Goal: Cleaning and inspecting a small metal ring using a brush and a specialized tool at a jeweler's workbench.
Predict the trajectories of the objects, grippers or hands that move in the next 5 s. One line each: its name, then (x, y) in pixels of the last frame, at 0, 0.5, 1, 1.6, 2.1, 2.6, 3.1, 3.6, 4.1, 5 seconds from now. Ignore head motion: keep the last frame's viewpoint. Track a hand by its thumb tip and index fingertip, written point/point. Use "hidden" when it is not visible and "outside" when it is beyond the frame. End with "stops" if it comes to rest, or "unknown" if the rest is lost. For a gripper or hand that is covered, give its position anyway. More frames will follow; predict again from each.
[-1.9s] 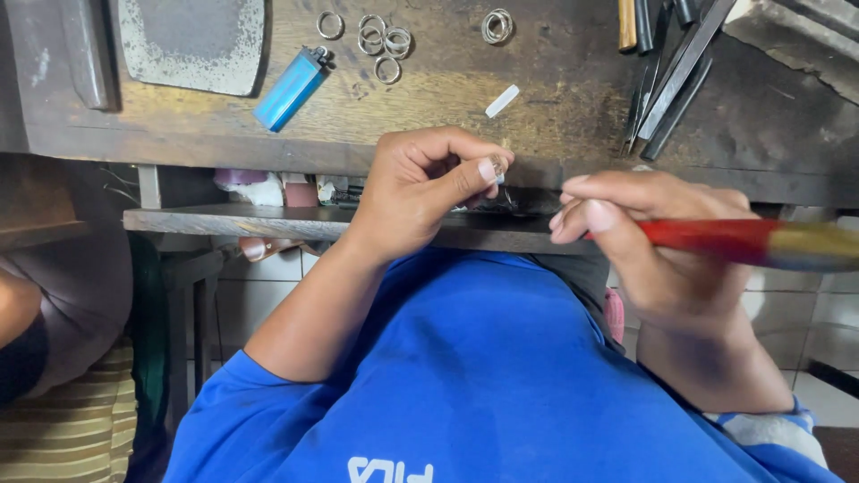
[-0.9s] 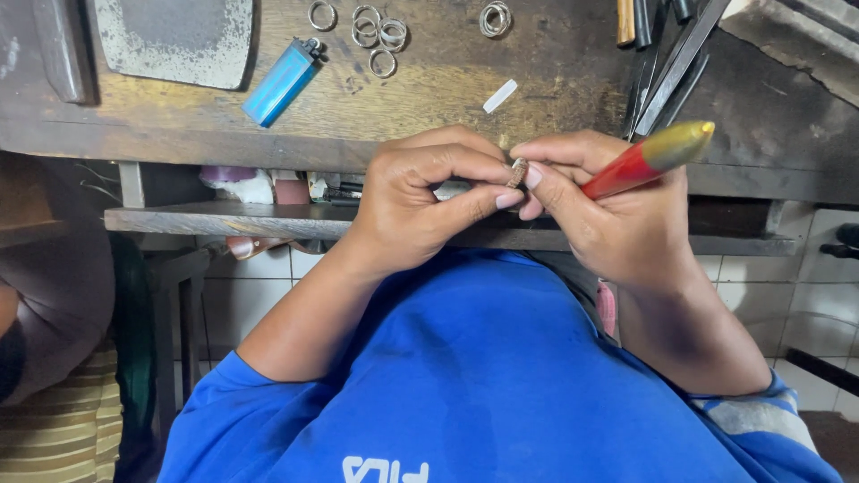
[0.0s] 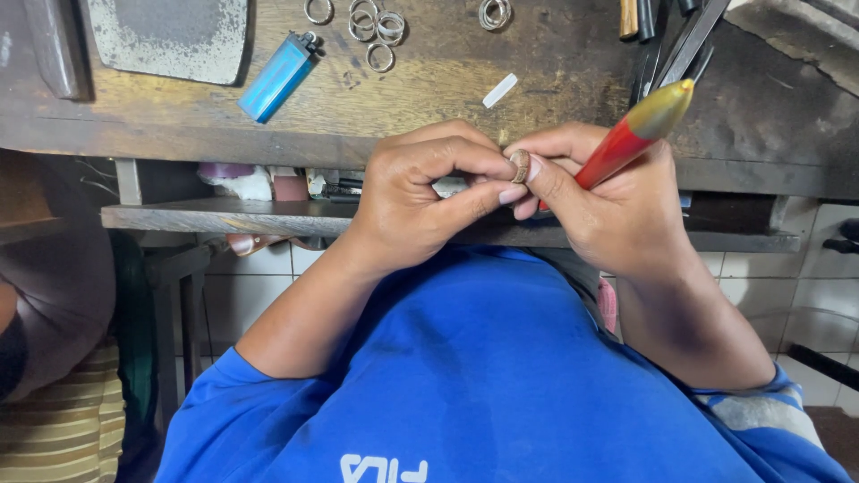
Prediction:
red-handled paintbrush: (604, 161) (601, 159) (596, 161) (594, 164) (599, 162) (619, 160) (634, 178) (626, 179) (627, 176) (636, 168)
left hand: (515, 183)/(514, 175) (515, 181)/(514, 175) (523, 187)/(516, 175) (522, 187)/(515, 172) (515, 184)/(518, 167) (510, 180)/(515, 164) (508, 174)/(513, 153) (515, 197)/(519, 157) (514, 192)/(519, 152) (502, 166)/(520, 135)
right hand: (518, 160)/(510, 155) (518, 162)/(510, 165) (515, 164)/(506, 185) (514, 165)/(511, 206) (517, 168)/(509, 190) (532, 163)/(524, 163) (520, 192)/(529, 167) (519, 196)/(532, 168) (516, 194)/(530, 167) (520, 181)/(533, 166)

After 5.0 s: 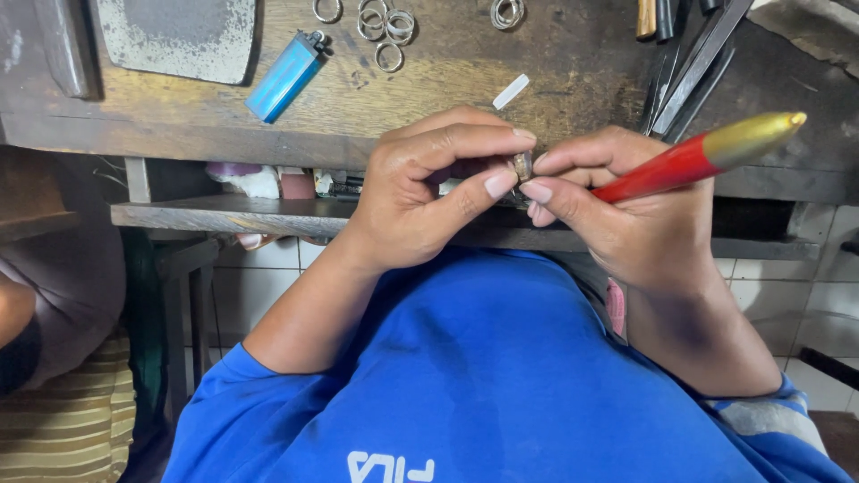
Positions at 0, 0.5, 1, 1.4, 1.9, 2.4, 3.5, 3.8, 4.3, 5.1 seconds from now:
red-handled paintbrush: (648, 177) (720, 186) (798, 163) (679, 203) (707, 220) outside outside outside outside outside
patterned metal ring: (522, 165) (507, 167) (504, 173) (494, 171) (483, 168) (510, 3) outside outside outside outside
left hand: (509, 174)/(528, 143) (503, 160)/(512, 145) (502, 163)/(506, 150) (488, 173)/(504, 156) (484, 163)/(478, 166) outside outside outside outside outside
right hand: (527, 187)/(541, 173) (663, 177)/(610, 156) (815, 148)/(755, 185) (617, 213)/(624, 186) (658, 203)/(652, 196) (844, 115)/(761, 62) outside outside outside outside

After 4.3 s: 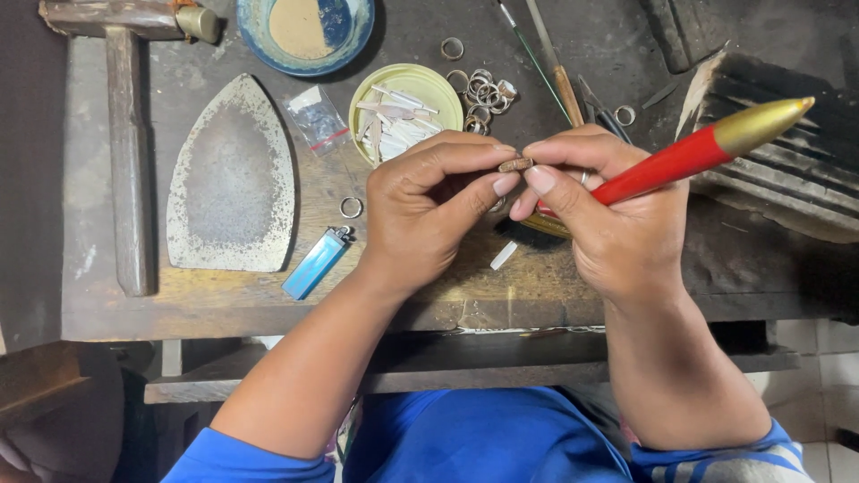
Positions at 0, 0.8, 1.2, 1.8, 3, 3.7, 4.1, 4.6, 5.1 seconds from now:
red-handled paintbrush: (640, 177) (634, 178) (621, 183) (630, 188) (625, 183) (618, 186) (616, 187) (612, 189) (635, 185)
left hand: (510, 182)/(507, 156) (513, 183)/(510, 175) (510, 180)/(504, 176) (503, 173)/(507, 155) (519, 189)/(515, 165) (523, 194)/(520, 170) (529, 197)/(521, 172) (529, 198)/(519, 169) (497, 163)/(500, 159)
right hand: (531, 174)/(533, 158) (536, 167)/(527, 161) (515, 183)/(517, 174) (528, 172)/(530, 159) (528, 167)/(523, 153) (529, 169)/(520, 158) (530, 172)/(521, 159) (531, 174)/(519, 163) (538, 154)/(534, 168)

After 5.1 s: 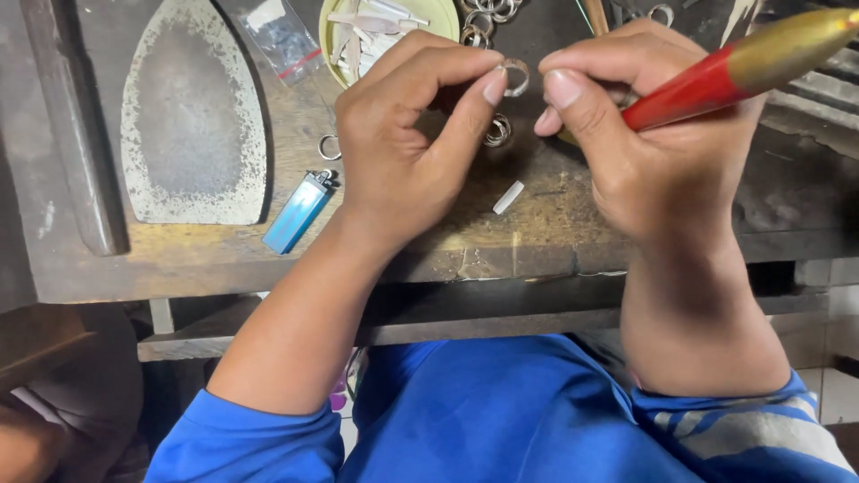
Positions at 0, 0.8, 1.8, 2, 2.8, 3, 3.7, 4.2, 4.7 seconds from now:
red-handled paintbrush: (678, 98) (727, 86) (752, 123) (759, 117) (743, 100) (736, 109) (796, 248) (753, 272) (677, 312)
patterned metal ring: hidden hidden hidden hidden hidden (476, 237) (502, 273) (472, 243) (471, 254)
left hand: (497, 76)/(501, 71) (495, 85)/(497, 90) (411, 167)/(414, 168) (422, 182)/(418, 186) (449, 164)/(440, 180) (470, 223)/(473, 231) (501, 272)/(506, 254) (477, 237)/(476, 210) (480, 267)/(489, 257)
right hand: (550, 63)/(545, 83) (611, 22)/(587, 64) (688, 63)/(627, 78) (673, 75)/(618, 101) (653, 55)/(603, 77) (635, 66)/(585, 89) (812, 246)/(670, 203) (715, 294)/(735, 241) (609, 321)/(614, 298)

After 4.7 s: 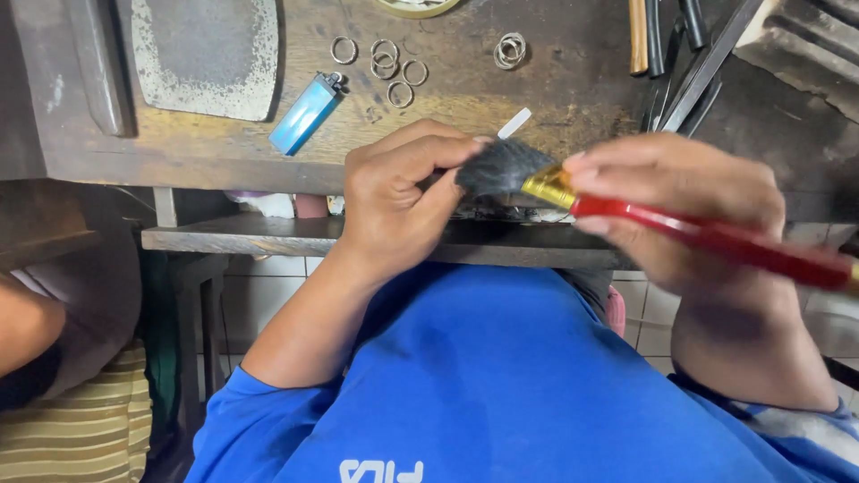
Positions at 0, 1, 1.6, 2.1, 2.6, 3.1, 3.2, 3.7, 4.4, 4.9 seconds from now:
red-handled paintbrush: (658, 223) (736, 192) (642, 312) (688, 190) (722, 210) (630, 222) (567, 201) (575, 186) (674, 190) (713, 242)
patterned metal ring: (470, 151) (465, 172) (478, 180) (470, 172) (473, 156) (480, 164) (484, 175) (487, 181) (470, 187) (465, 178)
left hand: (477, 160)/(486, 149) (471, 164)/(473, 134) (483, 170)/(484, 169) (468, 167)/(467, 186) (470, 156)/(458, 181) (476, 165)/(466, 188) (481, 176)/(468, 199) (483, 179)/(479, 144) (466, 182)/(465, 173) (464, 173)/(455, 167)
right hand: (593, 232)/(600, 207) (707, 206)/(726, 156) (615, 293)/(604, 263) (613, 147)/(618, 149) (750, 231)/(710, 167) (534, 209)/(538, 160) (494, 196)/(503, 147) (500, 195)/(503, 155) (604, 181)/(616, 158) (617, 184)/(624, 147)

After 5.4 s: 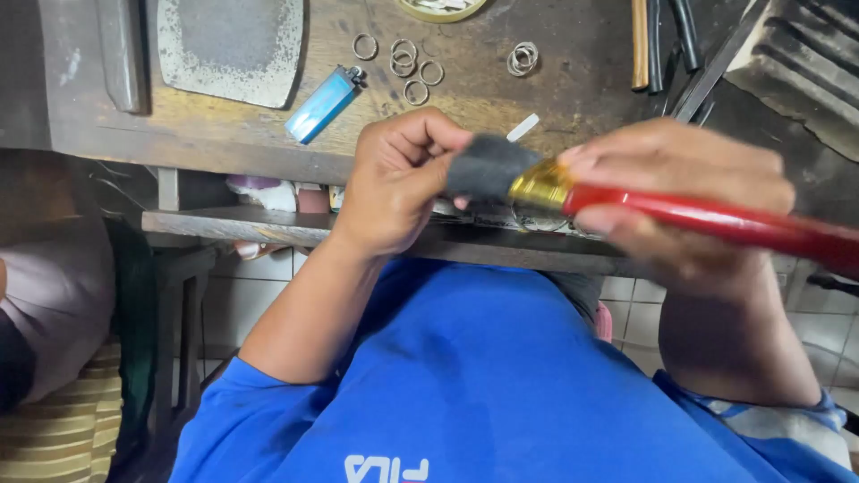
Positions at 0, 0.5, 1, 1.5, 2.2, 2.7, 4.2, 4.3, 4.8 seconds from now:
red-handled paintbrush: (651, 209) (710, 200) (589, 179) (593, 178) (588, 178) (589, 175) (601, 173) stops
patterned metal ring: (478, 162) (473, 158) (503, 184) (504, 170) stops
left hand: (478, 158)/(472, 161) (475, 157)/(483, 153) (494, 169)/(520, 170) (495, 175)/(501, 155) (501, 172)/(512, 151) (506, 168)/(519, 149) (502, 172)/(506, 149) stops
right hand: (589, 201)/(595, 179) (722, 209)/(678, 181) (510, 171)/(511, 156) (502, 178)/(516, 168) (493, 187)/(512, 181) (492, 182)/(510, 182) (503, 180)/(521, 173) stops

